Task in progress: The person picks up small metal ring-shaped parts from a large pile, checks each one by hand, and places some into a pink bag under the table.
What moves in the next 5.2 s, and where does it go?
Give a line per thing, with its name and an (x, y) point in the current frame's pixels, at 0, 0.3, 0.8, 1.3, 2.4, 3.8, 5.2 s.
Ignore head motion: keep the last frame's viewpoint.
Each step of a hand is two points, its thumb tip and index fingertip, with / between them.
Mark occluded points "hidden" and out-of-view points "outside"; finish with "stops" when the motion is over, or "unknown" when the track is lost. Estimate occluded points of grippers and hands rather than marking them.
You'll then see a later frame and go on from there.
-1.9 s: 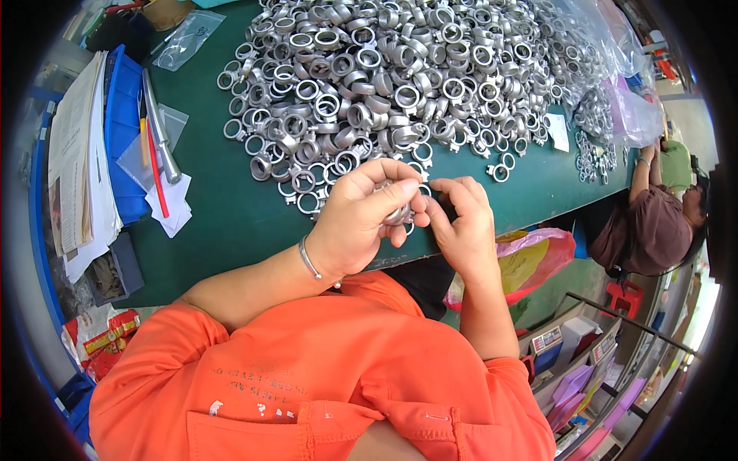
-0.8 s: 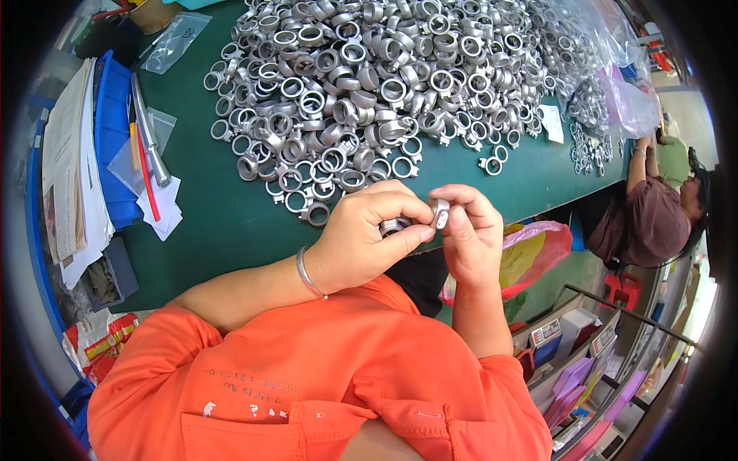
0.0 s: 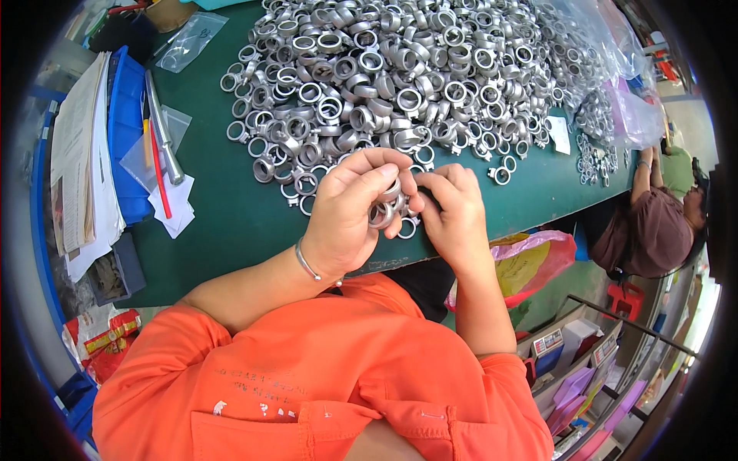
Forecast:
bunch of metal rings: (387, 207) (386, 203) (402, 217) (400, 216) (395, 207) (399, 219) (399, 238)
silver metal ring: hidden (445, 193) (447, 203) (443, 210) (533, 126) hidden hidden
silver metal ring: (424, 154) (424, 154) (424, 154) (424, 154) (424, 154) (442, 207) hidden
silver metal ring: (502, 176) (502, 176) (502, 176) (502, 176) (502, 176) (502, 176) (486, 178)
left hand: (387, 164)/(403, 162) (416, 189)/(412, 190) (429, 220)/(432, 212) (433, 216)/(436, 213) (419, 201)/(422, 200) (428, 223)/(431, 213) (419, 217)/(423, 216)
right hand: (424, 191)/(424, 180) (440, 208)/(447, 203) (443, 216)/(452, 185) (446, 217)/(445, 186) (546, 115)/(540, 108) (451, 207)/(451, 186) (485, 191)/(490, 184)

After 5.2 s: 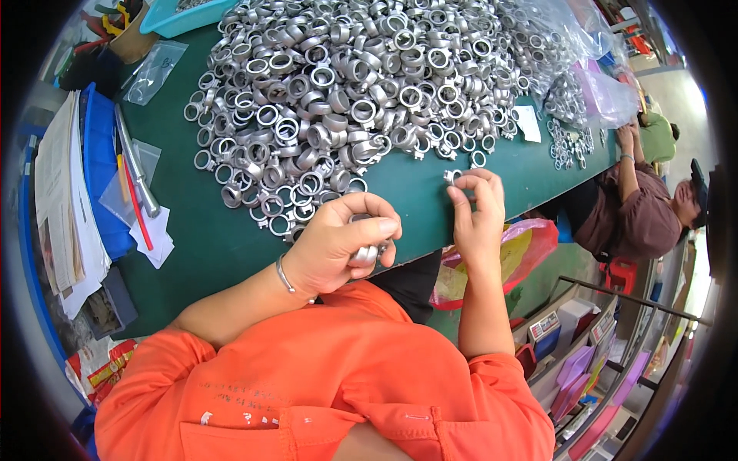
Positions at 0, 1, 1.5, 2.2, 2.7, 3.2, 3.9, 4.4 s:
bunch of metal rings: (368, 249) (367, 230) (362, 217) (393, 215) (475, 257) hidden hidden hidden
silver metal ring: (454, 177) (405, 219) (425, 211) hidden hidden hidden hidden hidden
silver metal ring: hidden hidden hidden hidden (374, 241) (374, 241) (389, 249) (394, 262)
left hand: (385, 227)/(390, 225) (403, 235)/(405, 229) (394, 227)/(390, 215) (384, 235)/(384, 210) (365, 230)/(372, 221) (345, 252)/(350, 239) (373, 252)/(372, 249) (378, 266)/(381, 265)
right hand: (455, 190)/(460, 183) (429, 227)/(428, 223) (426, 228)/(444, 201) (415, 187)/(391, 176) (488, 250)/(481, 246) (511, 222)/(515, 218) (389, 262)/(393, 255) (412, 247)/(391, 247)

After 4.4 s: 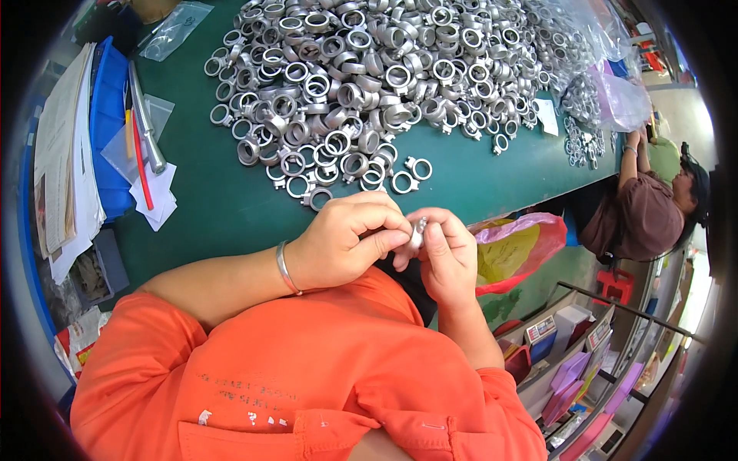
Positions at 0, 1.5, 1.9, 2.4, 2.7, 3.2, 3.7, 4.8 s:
silver metal ring: (417, 234) (361, 208) (360, 220) (356, 217) (356, 212) hidden hidden hidden
silver metal ring: (402, 182) (408, 189) (413, 211) (413, 218) (411, 224) hidden hidden hidden
silver metal ring: (421, 169) (421, 169) (421, 169) (421, 169) (421, 169) (425, 178) (410, 211) hidden
bunch of metal rings: hidden hidden hidden hidden hidden (368, 209) (366, 217) (382, 258)
left hand: (400, 237)/(403, 236) (395, 216)/(392, 213) (398, 233)/(400, 223) (396, 229)/(396, 215) (392, 207)/(405, 208) (396, 214)/(393, 215) (401, 223)/(401, 215) (403, 239)/(403, 250)
right hand: (435, 220)/(413, 219) (408, 209)/(413, 198) (422, 223)/(423, 195) (403, 232)/(428, 209) (407, 241)/(433, 238) (426, 196)/(433, 188) (434, 205)/(421, 195) (405, 193)/(412, 182)

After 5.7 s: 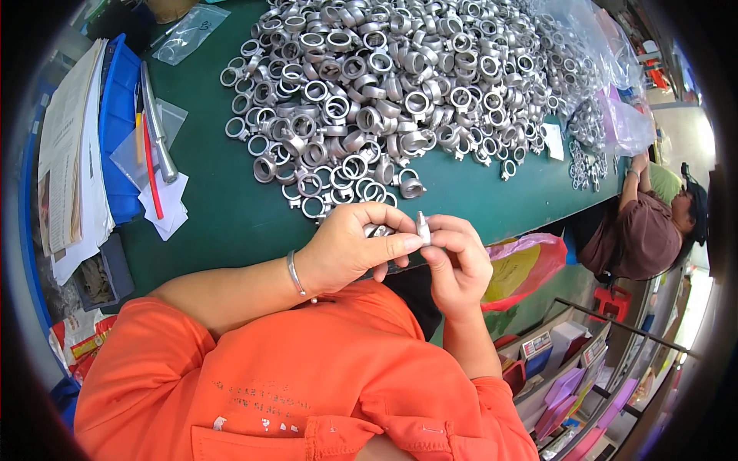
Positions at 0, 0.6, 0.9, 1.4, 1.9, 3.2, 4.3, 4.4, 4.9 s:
bunch of metal rings: (378, 232) (377, 237) (373, 234) (371, 226) (370, 228) (372, 246) (376, 241) (376, 236) (372, 230)
silver metal ring: (423, 228) (433, 227) (421, 208) stops
silver metal ring: hidden hidden hidden (476, 123) (420, 216) hidden hidden hidden hidden
silver metal ring: hidden hidden hidden hidden hidden (443, 138) (424, 231) (426, 233) (430, 238)
left hand: (412, 240)/(412, 239) (407, 250)/(403, 239) (400, 247)/(398, 238) (403, 232)/(401, 227) (399, 213)/(405, 217) (402, 225)/(398, 231) (408, 248)/(410, 238) (408, 245)/(410, 236) (407, 233)/(410, 230)
right hand: (422, 246)/(429, 238) (442, 224)/(445, 217) (461, 171)/(467, 166) (470, 146)/(478, 139) (416, 238)/(454, 207) (441, 150)/(445, 134) (418, 249)/(423, 215) (416, 247)/(428, 215) (426, 249)/(443, 233)

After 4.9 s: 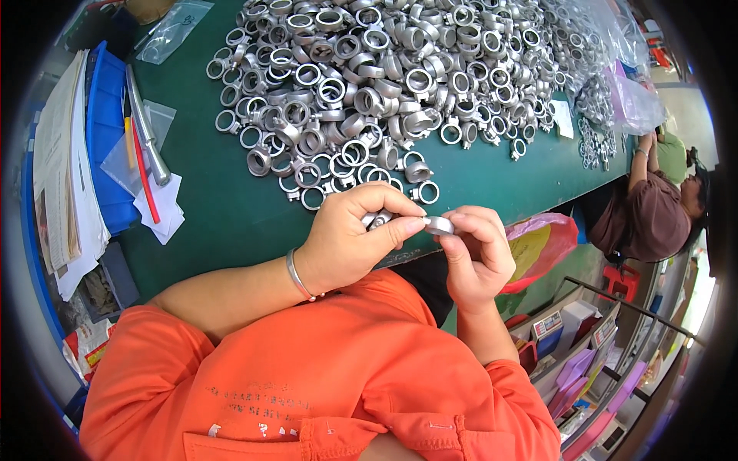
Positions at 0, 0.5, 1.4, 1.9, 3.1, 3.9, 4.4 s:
bunch of metal rings: (377, 220) (390, 248) (385, 228) (393, 243) (387, 231) (389, 232) (390, 242)
silver metal ring: (428, 192) (428, 192) (428, 192) (428, 192) (432, 213) (451, 218) (441, 221)
silver metal ring: (439, 226) (411, 244) hidden hidden hidden hidden hidden
silver metal ring: (417, 173) (418, 172) (433, 218) (443, 233) hidden hidden hidden
left hand: (415, 221)/(418, 218) (413, 229)/(424, 223) (419, 239)/(423, 231) (420, 249)/(427, 242) (418, 225)/(418, 226) (416, 227)/(414, 226) (421, 224)/(421, 234)
right hand: (436, 237)/(453, 220) (434, 180)/(440, 170) (462, 208)/(435, 199) (463, 219)/(444, 208) (432, 228)/(439, 222) (454, 240)/(471, 202) (440, 241)/(459, 207)

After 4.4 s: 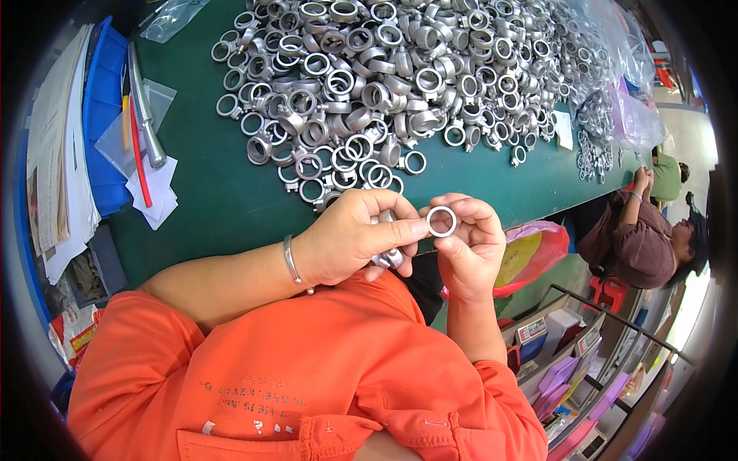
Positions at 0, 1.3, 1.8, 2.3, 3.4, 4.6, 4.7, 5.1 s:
bunch of metal rings: (387, 240) (385, 240) (384, 233) (388, 240) (373, 229) (392, 238) (387, 227) (389, 245)
silver metal ring: (441, 221) (401, 216) (423, 220) (423, 231) hidden hidden hidden hidden
silver metal ring: hidden (427, 171) (427, 171) (427, 171) (427, 171) (432, 232) (438, 228) (446, 231)
left hand: (420, 224)/(419, 234) (383, 171)/(410, 205) (407, 199)/(406, 207) (410, 211)/(413, 214) (395, 198)/(396, 200) (417, 246)/(419, 238) (416, 233)/(413, 222) (421, 224)/(423, 233)
right hand: (437, 242)/(459, 209) (405, 232)/(419, 211) (416, 231)/(430, 214) (417, 241)/(439, 223) (639, 67)/(635, 57) (441, 231)/(432, 210) (439, 246)/(451, 209) (438, 251)/(465, 227)

